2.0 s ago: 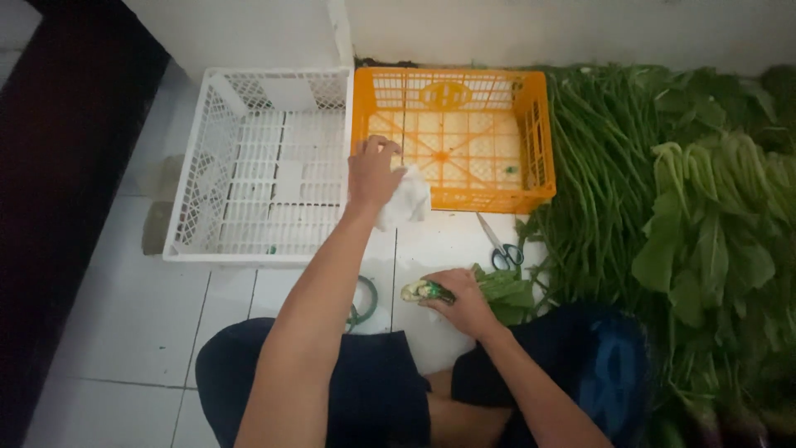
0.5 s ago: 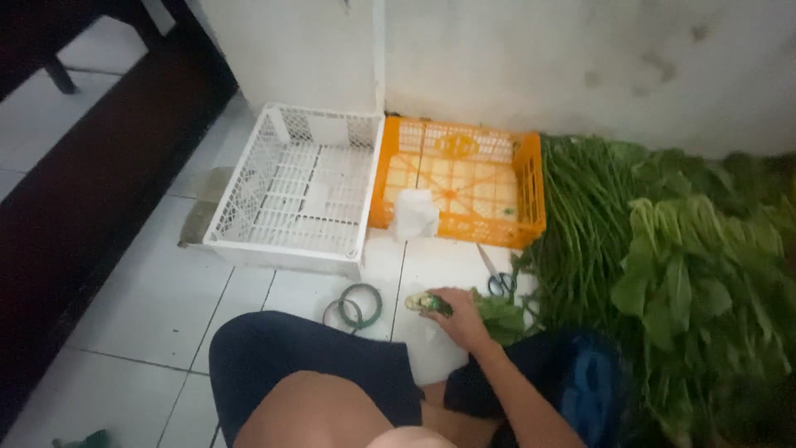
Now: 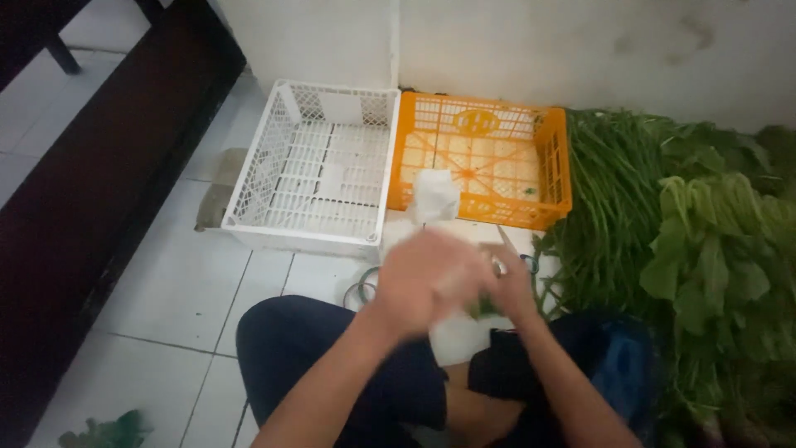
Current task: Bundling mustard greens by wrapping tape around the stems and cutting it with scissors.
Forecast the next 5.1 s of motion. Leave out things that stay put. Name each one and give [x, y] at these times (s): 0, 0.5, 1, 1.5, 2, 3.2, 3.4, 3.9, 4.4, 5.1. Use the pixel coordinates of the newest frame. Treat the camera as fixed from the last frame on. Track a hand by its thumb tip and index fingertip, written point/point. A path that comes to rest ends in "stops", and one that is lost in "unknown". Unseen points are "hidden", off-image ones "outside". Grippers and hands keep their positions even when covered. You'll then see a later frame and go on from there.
mustard greens bundle tied with green tape: [483, 299] [428, 244] [342, 190] [371, 183] [373, 177] [388, 179] stops
loose bunch of mustard greens: hidden hidden hidden hidden hidden hidden hidden outside outside [762, 189]
left hand: [482, 294]/[478, 264] [446, 237]/[426, 194] [365, 164]/[345, 143] [387, 155]/[370, 146] [382, 142]/[365, 144] [466, 313]/[465, 304] [461, 327]/[462, 316] [457, 330]/[461, 319] [457, 330]/[461, 316] [456, 331]/[456, 312]
right hand: [475, 271]/[482, 251] [447, 198]/[452, 188] [449, 244]/[461, 236] [448, 242]/[456, 239] [449, 244]/[452, 241] [657, 190]/[659, 184] [755, 194]/[770, 185] [765, 217]/[791, 219] outside outside

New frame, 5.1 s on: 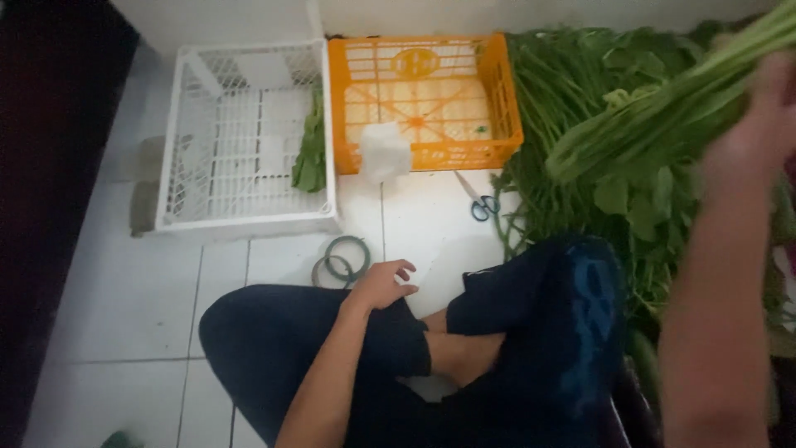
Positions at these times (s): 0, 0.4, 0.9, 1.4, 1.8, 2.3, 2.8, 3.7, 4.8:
loose bunch of mustard greens: [678, 106] [526, 176] [463, 219] [465, 219] [468, 218] [460, 222] stops
left hand: [412, 289]/[411, 271] [408, 286]/[403, 265] [400, 270]/[396, 257] [383, 231]/[391, 218] [391, 226]/[399, 215] [388, 228]/[394, 216] [389, 229]/[390, 218] [398, 226]/[399, 217] [387, 224]/[389, 215]
right hand: [771, 63]/[769, 33] [505, 170]/[506, 143] [423, 228]/[419, 217] [414, 238]/[414, 221] [409, 232]/[413, 219] [409, 236]/[410, 222] [411, 241]/[394, 229] [408, 243]/[403, 224] [437, 232]/[439, 214]

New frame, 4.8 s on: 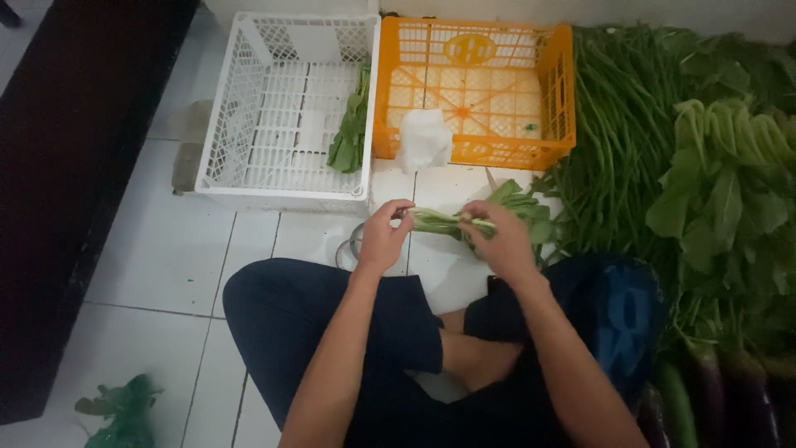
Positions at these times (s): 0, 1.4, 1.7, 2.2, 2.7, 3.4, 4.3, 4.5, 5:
loose bunch of mustard greens: [485, 220] [495, 209] [495, 210] [493, 201] [507, 193] [496, 216] [498, 199] [489, 206] [476, 203]
left hand: [410, 216]/[413, 207] [424, 237]/[425, 229] [423, 237]/[428, 230] [436, 214]/[436, 206] [425, 216]/[425, 203] [419, 234]/[423, 225] [419, 222]/[422, 212] [414, 226]/[417, 217] [407, 217]/[413, 210]
right hand: [461, 227]/[464, 209] [618, 201]/[622, 193] [630, 183]/[643, 200] [457, 263]/[464, 257] [485, 226]/[495, 222] [485, 246]/[493, 229] [469, 249]/[476, 222] [470, 252]/[471, 229] [462, 266]/[447, 242]

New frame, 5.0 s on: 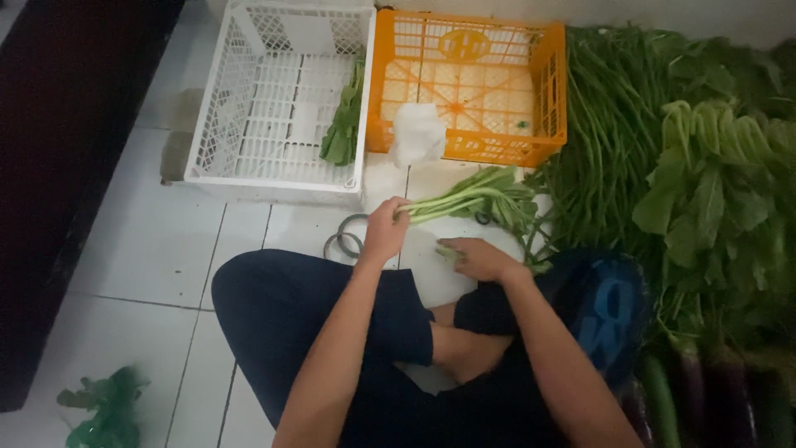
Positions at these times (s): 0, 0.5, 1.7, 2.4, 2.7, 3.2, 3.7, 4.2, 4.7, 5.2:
loose bunch of mustard greens: [473, 199] [498, 178] [482, 206] [482, 208] [484, 211] [482, 213] [484, 212] [479, 208] stops
left hand: [403, 212]/[410, 205] [417, 217]/[426, 206] [410, 237]/[417, 224] [412, 230]/[418, 223] [413, 230]/[419, 224] [412, 232]/[418, 224] [420, 232]/[423, 226] [420, 234]/[423, 228] [422, 236]/[418, 223] [417, 235]/[414, 223]
right hand: [457, 262]/[442, 237] [492, 217]/[503, 225] [448, 215]/[439, 208] [445, 224]/[443, 217] [441, 228]/[441, 224] [436, 229]/[436, 227] [445, 238]/[449, 234] [463, 248]/[475, 245] [493, 204]/[495, 208] [458, 227]/[455, 213]

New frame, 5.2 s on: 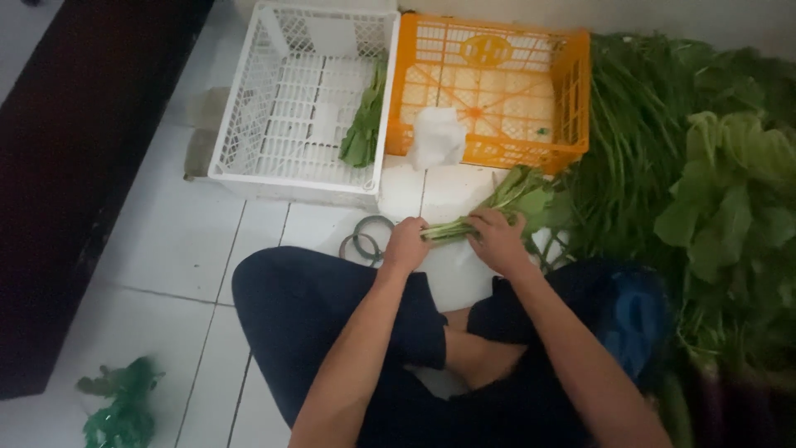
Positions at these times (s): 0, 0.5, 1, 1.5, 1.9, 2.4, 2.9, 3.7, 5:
loose bunch of mustard greens: [495, 213] [488, 221] [489, 216] [491, 218] [497, 215] [490, 220] [492, 219] [492, 220] [464, 203]
scissors with dark blue handles: [496, 184] [496, 184] [496, 184] [496, 184] [496, 184] [496, 184] [496, 184] [496, 184] [468, 243]
left hand: [428, 241]/[426, 230] [628, 271]/[629, 255] [594, 258]/[591, 236] [528, 270]/[523, 241] [461, 267]/[455, 241] [416, 252]/[419, 231] [415, 246]/[419, 234] [424, 246]/[427, 229] [422, 219]/[415, 194]
right hand: [470, 235]/[467, 221] [464, 243]/[462, 222] [472, 237]/[468, 224] [473, 240]/[469, 226] [470, 239]/[468, 223] [454, 240]/[452, 224] [442, 245]/[434, 226] [452, 248]/[441, 220] [468, 256]/[468, 242]

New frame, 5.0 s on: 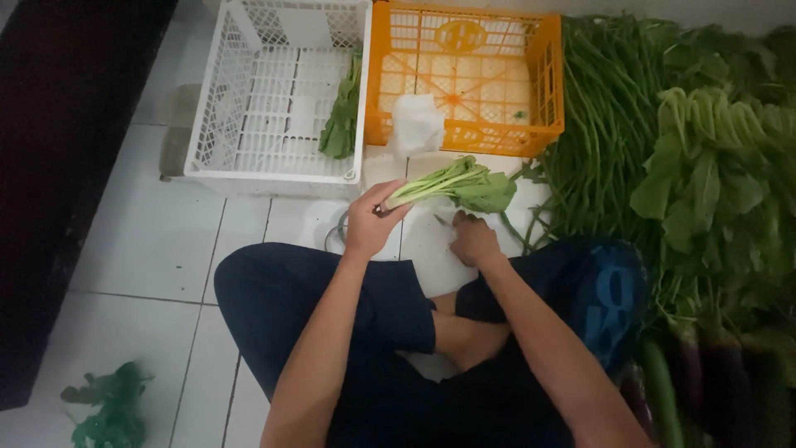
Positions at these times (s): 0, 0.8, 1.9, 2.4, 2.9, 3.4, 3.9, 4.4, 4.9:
scissors with dark blue handles: [458, 228] [541, 209] [537, 218] stops
stray long green bean: [514, 230] [514, 230] [554, 204] [637, 114] hidden hidden hidden [602, 104] [602, 104]
right hand: [459, 241]/[458, 227] [536, 210]/[541, 196] [551, 195]/[553, 189] [623, 161]/[620, 156] [759, 107]/[756, 97] outside [771, 23]/[763, 25] [608, 169]/[626, 175] [584, 217]/[594, 228]

